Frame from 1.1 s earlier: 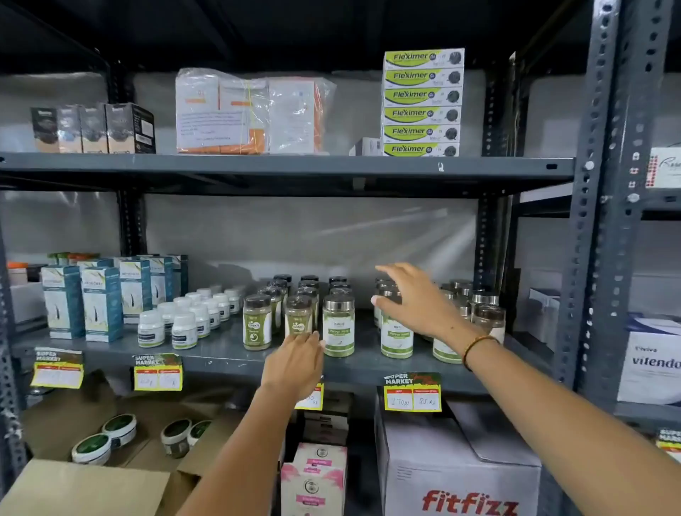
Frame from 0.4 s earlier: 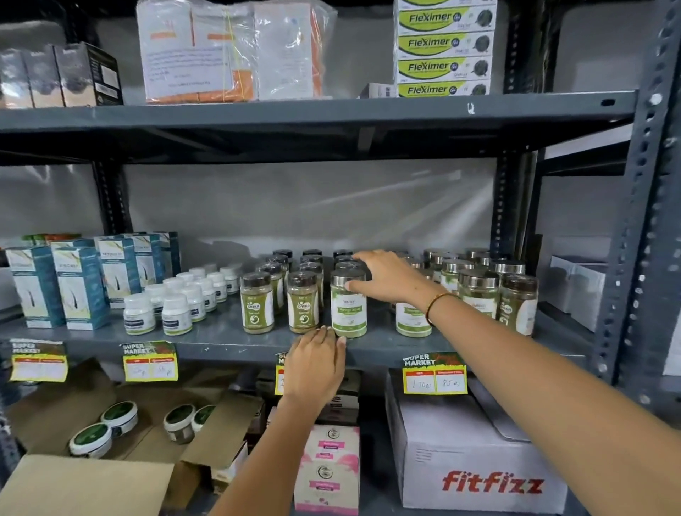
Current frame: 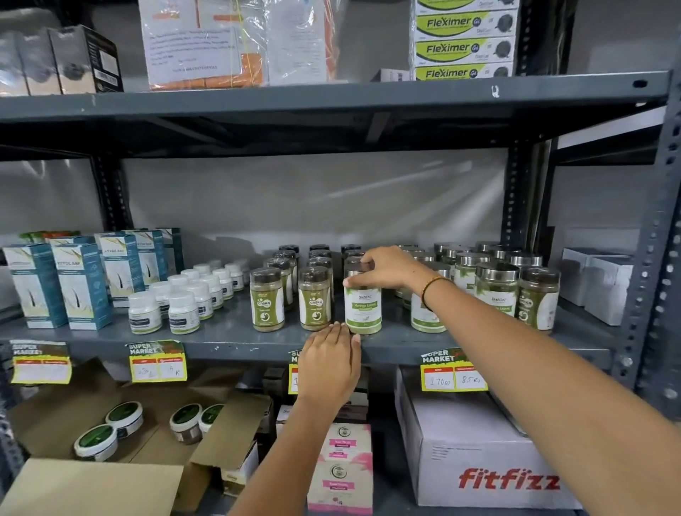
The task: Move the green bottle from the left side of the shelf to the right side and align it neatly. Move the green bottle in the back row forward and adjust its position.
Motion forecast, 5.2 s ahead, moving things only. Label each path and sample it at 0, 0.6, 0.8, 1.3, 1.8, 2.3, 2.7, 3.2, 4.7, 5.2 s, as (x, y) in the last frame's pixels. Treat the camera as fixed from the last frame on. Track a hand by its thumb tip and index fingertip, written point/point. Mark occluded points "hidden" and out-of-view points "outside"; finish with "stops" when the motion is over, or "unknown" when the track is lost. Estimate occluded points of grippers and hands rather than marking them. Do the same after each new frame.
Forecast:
silver-lidded jar with white and green label: (363, 298) (395, 267) (457, 257) (601, 299) (587, 308) (586, 311) (591, 306) stops
dark-lidded jar with olive green label: (538, 300) (538, 300) (538, 300) (538, 300) (538, 300) (538, 300) (538, 300) (538, 303) (371, 284) (367, 298)
left hand: (355, 337)/(344, 331) (352, 339)/(344, 333) (353, 342)/(344, 340) (353, 344)/(341, 345) (351, 343)/(339, 344) (350, 344)/(340, 346) (352, 345)/(341, 345) (352, 345)/(340, 344) (352, 341)/(343, 336) (353, 338)/(344, 333)
right hand: (342, 281)/(371, 281) (380, 237)/(398, 228) (438, 221)/(458, 222) (566, 269)/(619, 267) (560, 283)/(602, 269) (556, 285)/(599, 275) (534, 242)/(571, 230) (525, 290)/(530, 272) (368, 271)/(359, 251) (365, 286)/(352, 265)

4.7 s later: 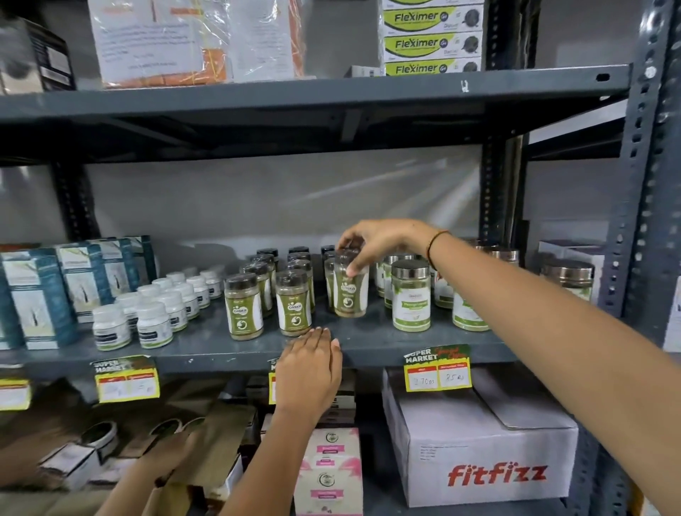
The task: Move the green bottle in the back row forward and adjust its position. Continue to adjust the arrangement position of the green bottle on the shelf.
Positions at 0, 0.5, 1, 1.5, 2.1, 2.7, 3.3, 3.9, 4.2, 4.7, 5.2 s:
silver-lidded jar with white and green label: (567, 285) (567, 285) (567, 285) (567, 285) (569, 306) (554, 302) (542, 299) stops
dark-lidded jar with olive green label: (350, 285) (347, 300) stops
silver-lidded jar with white and green label: (468, 306) (468, 306) (468, 306) (468, 306) (468, 306) (468, 306) (468, 306) (483, 299) (481, 301) (483, 300) (478, 297)
right hand: (347, 272)/(337, 252) (345, 288)/(331, 267) (345, 281)/(342, 254) (474, 246)/(479, 236) (544, 269)/(558, 265) (524, 276)/(554, 268) (517, 278)/(521, 257) (453, 273)/(470, 269) (454, 275)/(465, 266) (455, 273)/(463, 256) (374, 253)/(378, 235)

